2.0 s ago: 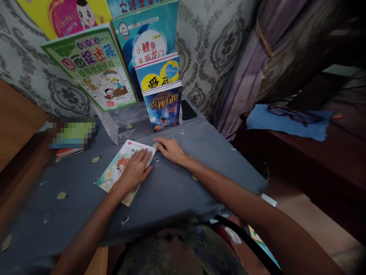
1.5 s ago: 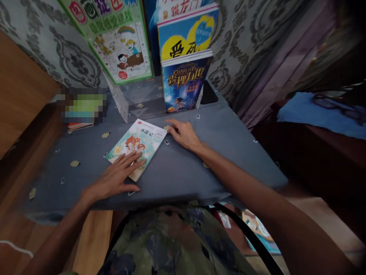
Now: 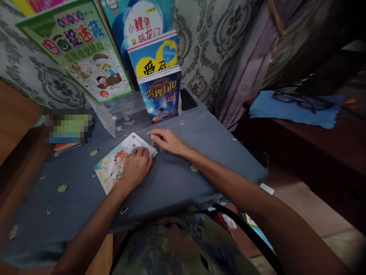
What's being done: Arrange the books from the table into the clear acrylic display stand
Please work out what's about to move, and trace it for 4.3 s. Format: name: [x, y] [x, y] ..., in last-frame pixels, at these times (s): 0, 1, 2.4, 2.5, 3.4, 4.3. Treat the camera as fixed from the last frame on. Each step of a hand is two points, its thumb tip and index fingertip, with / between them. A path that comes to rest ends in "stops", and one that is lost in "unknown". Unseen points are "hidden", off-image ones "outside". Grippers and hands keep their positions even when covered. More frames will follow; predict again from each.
white and teal Journey to the West book: [125, 163] [125, 161] [130, 157] stops
left hand: [151, 155]/[148, 154] [139, 172]/[140, 159] [148, 175]/[147, 168] [148, 175]/[147, 167] [148, 176]/[148, 167] [116, 197]/[122, 182]
right hand: [151, 136]/[144, 136] [149, 147]/[146, 149] [146, 153]/[141, 152] [147, 154]/[140, 153] [152, 176]/[152, 177] [155, 181]/[152, 182]

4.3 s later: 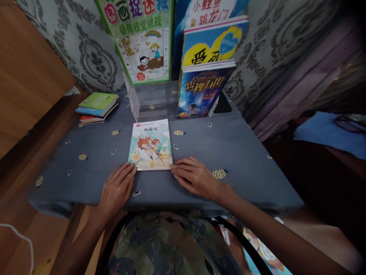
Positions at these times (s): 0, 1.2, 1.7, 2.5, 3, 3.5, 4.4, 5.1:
white and teal Journey to the West book: [150, 144] [152, 148] [152, 148] [151, 140] [155, 131] [156, 134] [151, 126] [153, 119]
left hand: [132, 179]/[141, 167] [142, 135]/[139, 127] [134, 131]/[132, 126] [128, 120]/[130, 119] [125, 109]/[139, 113] [131, 121]/[138, 123] [133, 119]/[132, 117] [137, 124]/[137, 127]
right hand: [175, 175]/[170, 175] [152, 139]/[156, 128] [155, 139]/[156, 128] [167, 119]/[162, 125] [180, 116]/[166, 117] [181, 123]/[169, 122] [173, 121]/[168, 118] [173, 124]/[171, 117]

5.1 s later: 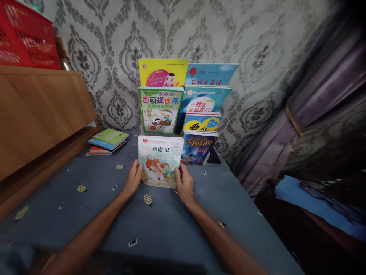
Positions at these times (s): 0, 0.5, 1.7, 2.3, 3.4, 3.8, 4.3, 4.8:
white and teal Journey to the West book: [160, 161] [160, 162] [159, 118] [162, 98] [160, 101] [160, 101] [160, 111] [160, 112]
left hand: [146, 164]/[144, 165] [144, 163]/[144, 166] [140, 121]/[139, 124] [144, 101]/[143, 103] unknown
right hand: [176, 169]/[174, 162] [176, 168]/[174, 163] [178, 127]/[174, 122] [182, 107]/[178, 107] [177, 109]/[176, 110] [178, 108]/[177, 106] [180, 101]/[177, 94] [179, 104]/[173, 89]

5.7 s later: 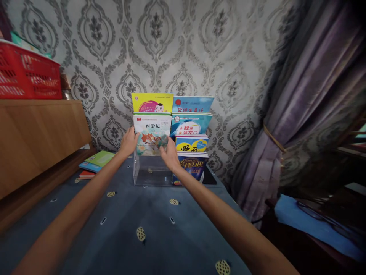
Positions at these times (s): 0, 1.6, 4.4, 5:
left hand: [138, 133]/[136, 129] [145, 119]/[144, 111] [132, 110]/[136, 116] [137, 125]/[139, 126]
right hand: [160, 147]/[164, 135] [160, 151]/[164, 142] [160, 155]/[166, 143] [156, 181]/[157, 167]

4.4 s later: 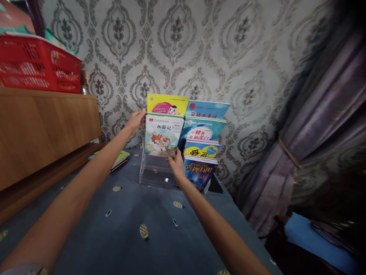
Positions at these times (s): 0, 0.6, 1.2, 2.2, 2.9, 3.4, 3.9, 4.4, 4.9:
lime green book: [119, 157] [119, 157] [119, 157] [120, 154] [118, 173] [123, 200] [123, 203] [144, 233] [163, 227]
left hand: [147, 109]/[149, 116] [150, 125]/[151, 126] [143, 146]/[147, 138] [118, 165]/[116, 161] [109, 188]/[112, 180] [119, 222]/[120, 210] [107, 196]/[106, 187] [137, 206]/[143, 196] [156, 198]/[161, 196]
right hand: [169, 156]/[175, 146] [162, 182]/[164, 168] [162, 194]/[162, 180] [162, 195]/[159, 186] [162, 196]/[157, 189] [161, 197]/[156, 192] [160, 197]/[155, 195] [157, 202]/[151, 196] [162, 207]/[156, 200]

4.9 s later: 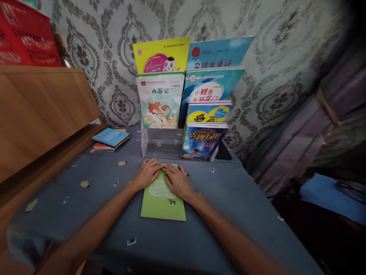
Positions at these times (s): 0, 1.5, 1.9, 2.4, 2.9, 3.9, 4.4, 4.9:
lime green book: [164, 192] [165, 201] [165, 201] [170, 192] [174, 193] [161, 187] [164, 186] [160, 186]
left hand: [160, 169]/[165, 167] [166, 177]/[176, 176] [156, 171]/[161, 167] [164, 175]/[166, 172] [184, 190]/[172, 175] [169, 181]/[166, 182] [168, 176]/[164, 181] [170, 181]/[166, 183]
right hand: [166, 176]/[160, 170] [166, 175]/[165, 168] [169, 175]/[167, 167] [178, 173]/[174, 166] [180, 170]/[175, 162] [181, 168]/[175, 164] [182, 167]/[176, 163] [176, 174]/[171, 171]

